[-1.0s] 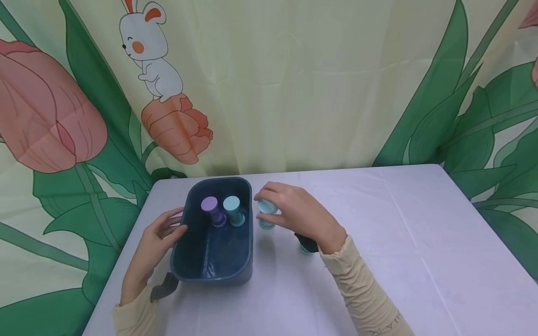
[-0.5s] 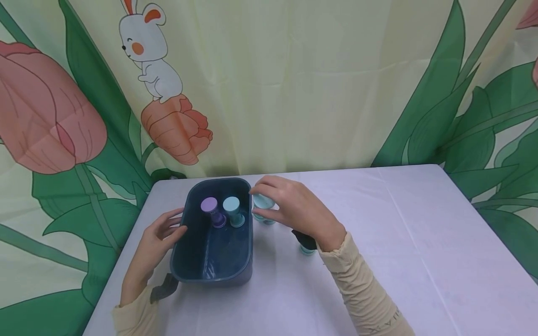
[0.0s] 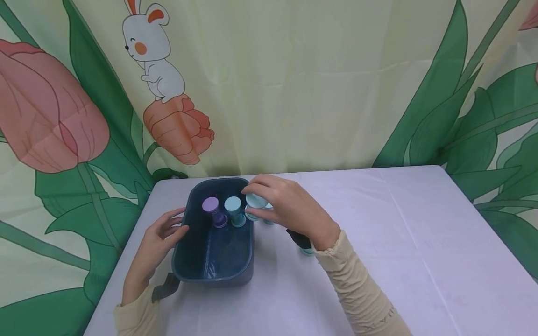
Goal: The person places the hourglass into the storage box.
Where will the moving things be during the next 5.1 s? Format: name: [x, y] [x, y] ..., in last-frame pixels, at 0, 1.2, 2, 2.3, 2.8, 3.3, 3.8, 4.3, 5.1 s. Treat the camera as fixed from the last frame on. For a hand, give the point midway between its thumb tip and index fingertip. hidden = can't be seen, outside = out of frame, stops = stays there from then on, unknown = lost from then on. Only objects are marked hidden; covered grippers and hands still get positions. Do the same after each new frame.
light blue hourglass: [255, 206] [238, 211] [239, 215] [239, 217] [239, 220] [239, 223] [238, 225] stops
right hand: [248, 205] [231, 209] [231, 213] [232, 215] [230, 218] [229, 221] stops

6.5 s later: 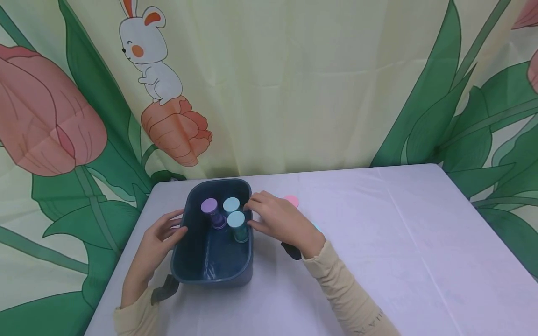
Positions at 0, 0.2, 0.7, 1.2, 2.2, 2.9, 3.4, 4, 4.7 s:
light blue hourglass: [309, 239] [309, 239] [309, 239] [309, 239] [309, 239] [310, 241] [307, 236] [303, 230] [298, 220]
right hand: [249, 218] [256, 218] [267, 220] [282, 225] [300, 237] [303, 237] [301, 233] [297, 226] [293, 219]

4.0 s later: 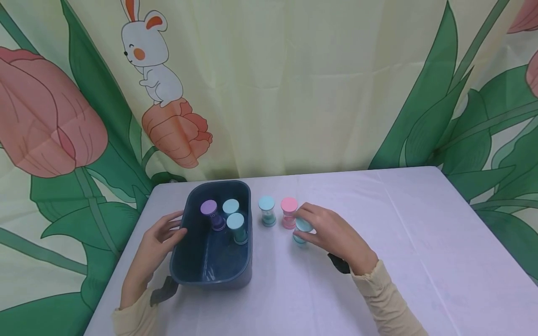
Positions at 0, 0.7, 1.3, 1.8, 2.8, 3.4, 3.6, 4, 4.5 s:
light blue hourglass: [302, 231] [296, 220] [291, 215] [282, 211] [258, 207] [246, 207] [238, 207] [230, 210] [224, 213]
right hand: [296, 228] [292, 220] [286, 215] [277, 211] [254, 207] [240, 206] [233, 206] [225, 210] [216, 212]

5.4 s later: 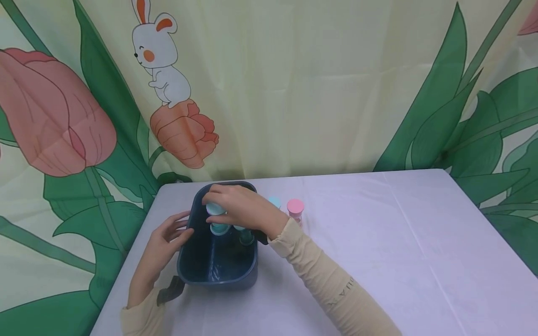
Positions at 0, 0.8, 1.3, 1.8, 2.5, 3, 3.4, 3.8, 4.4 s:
light blue hourglass: [218, 217] [214, 218] [216, 220] [220, 224] [221, 229] stops
right hand: [207, 216] [201, 218] [202, 220] [208, 224] [210, 230] [211, 234] [213, 234] [212, 225] [226, 216]

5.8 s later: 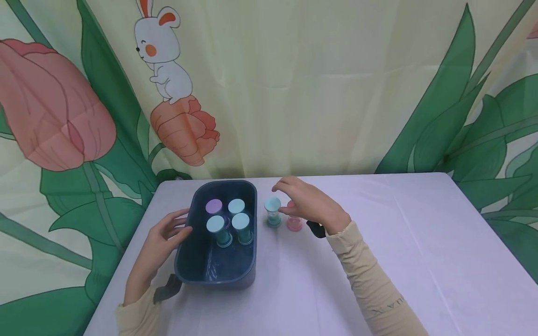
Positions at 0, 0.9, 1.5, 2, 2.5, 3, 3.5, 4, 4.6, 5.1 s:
pink hourglass: [294, 216] [295, 215] [294, 213] [288, 206] [288, 202] [284, 199] [267, 202] [248, 210] [230, 227] [222, 240]
right hand: [280, 202] [293, 212] [294, 211] [287, 204] [287, 200] [283, 197] [267, 199] [248, 207] [227, 224] [219, 239]

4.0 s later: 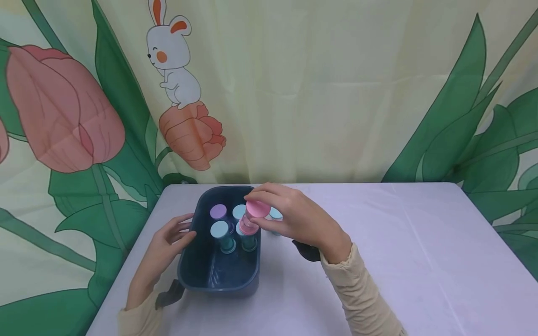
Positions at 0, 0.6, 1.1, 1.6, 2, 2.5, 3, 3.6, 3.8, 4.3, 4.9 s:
pink hourglass: [253, 217] [234, 233] [226, 247] [224, 255] [222, 257] [225, 256] [221, 258] [218, 263] [217, 263] [214, 264] [213, 264]
right hand: [253, 213] [232, 231] [223, 245] [220, 256] [217, 259] [220, 257] [215, 257] [210, 260] [208, 261] [203, 260] [206, 255]

